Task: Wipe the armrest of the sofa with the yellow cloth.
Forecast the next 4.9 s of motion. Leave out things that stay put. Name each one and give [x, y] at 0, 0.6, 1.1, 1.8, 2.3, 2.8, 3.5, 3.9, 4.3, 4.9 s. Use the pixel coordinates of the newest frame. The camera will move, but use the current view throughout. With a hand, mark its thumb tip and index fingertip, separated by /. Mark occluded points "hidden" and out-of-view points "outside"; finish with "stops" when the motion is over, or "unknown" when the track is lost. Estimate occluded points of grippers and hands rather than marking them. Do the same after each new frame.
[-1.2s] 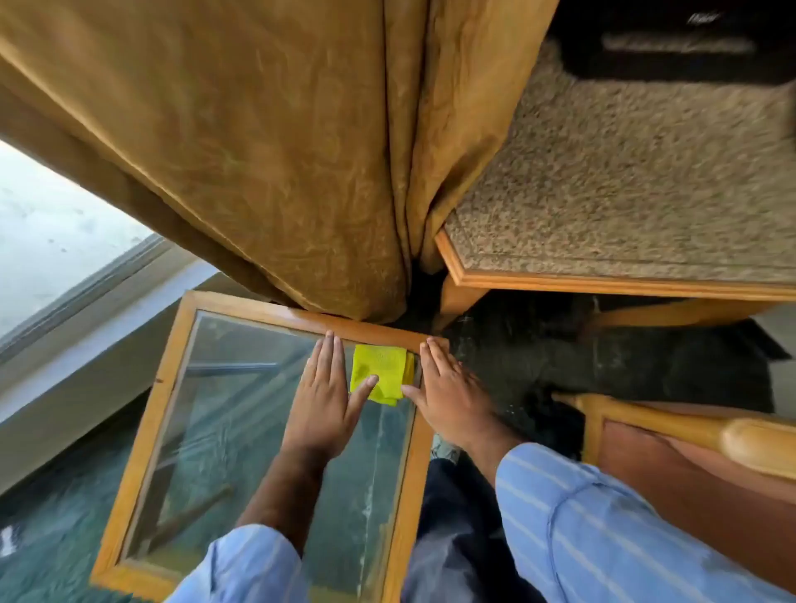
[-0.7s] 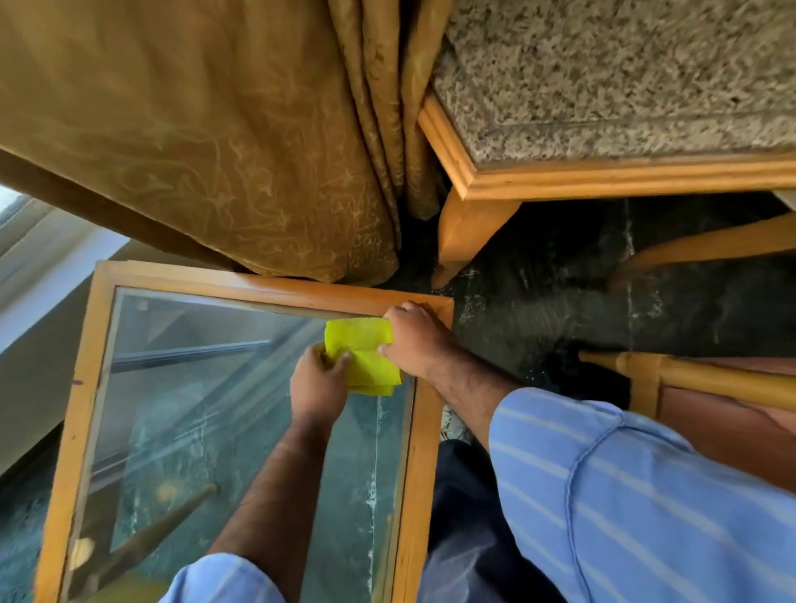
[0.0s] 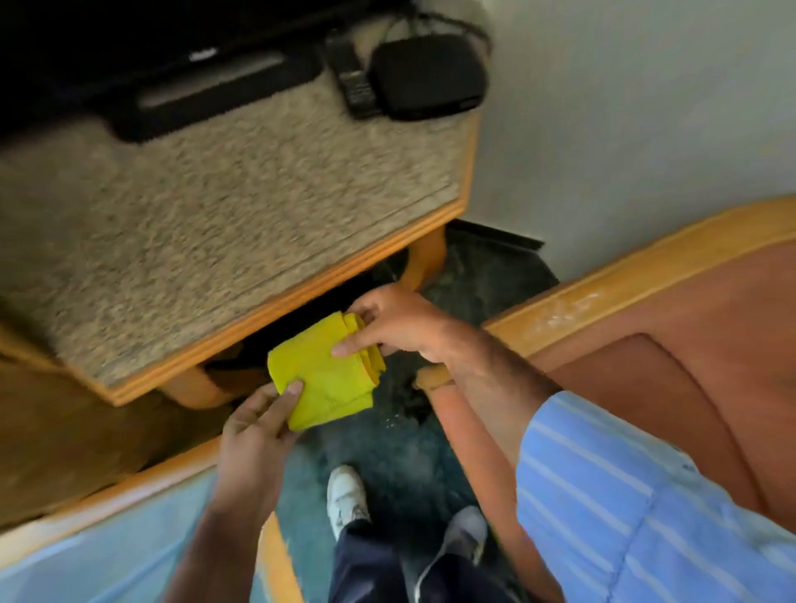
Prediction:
folded yellow cloth: [325, 369] [650, 249] [672, 282] [508, 356] [551, 334] [615, 297] [583, 321] [637, 300] [661, 305] outside
left hand: [298, 389]/[308, 381] [605, 232]/[612, 221] [662, 267]/[670, 230] [504, 387]/[510, 332] [562, 349]/[565, 301] [617, 317]/[620, 270] [596, 332]/[601, 288] [650, 268]/[638, 225] [684, 265]/[666, 259] outside
right hand: [335, 353]/[341, 335] [681, 252]/[682, 247] [766, 236]/[777, 221] [697, 233]/[707, 204] [702, 233]/[711, 201] [703, 232]/[710, 201] [700, 235]/[708, 205] [723, 253]/[737, 237] [670, 325]/[660, 319] outside

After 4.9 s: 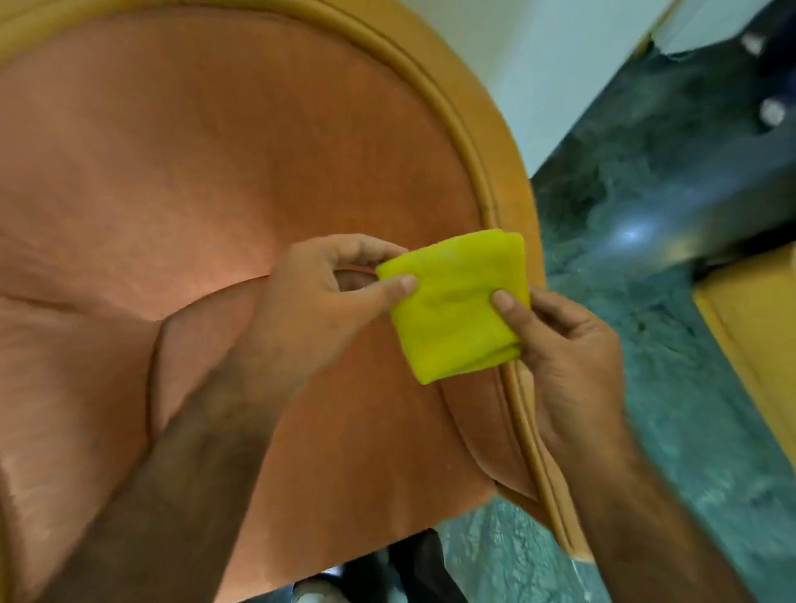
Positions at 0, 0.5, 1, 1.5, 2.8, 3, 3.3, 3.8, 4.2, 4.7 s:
folded yellow cloth: [456, 303] [549, 346] [548, 337] [544, 316] [537, 333] [563, 426] [579, 459] [540, 305] [541, 315] [346, 303]
left hand: [422, 285]/[416, 262] [529, 321]/[513, 310] [527, 237]/[536, 180] [527, 239]/[540, 181] [529, 236]/[541, 178] [530, 236]/[540, 179] [531, 237]/[540, 179] [531, 233]/[532, 178] [524, 313]/[498, 295] [302, 322]/[292, 310]
right hand: [507, 305]/[510, 292] [576, 343]/[587, 334] [507, 330]/[557, 298] [506, 307]/[554, 277] [499, 347]/[539, 303] [523, 447]/[551, 395] [532, 466]/[562, 415] [503, 311]/[556, 262] [559, 324]/[546, 311] [384, 297]/[389, 278]

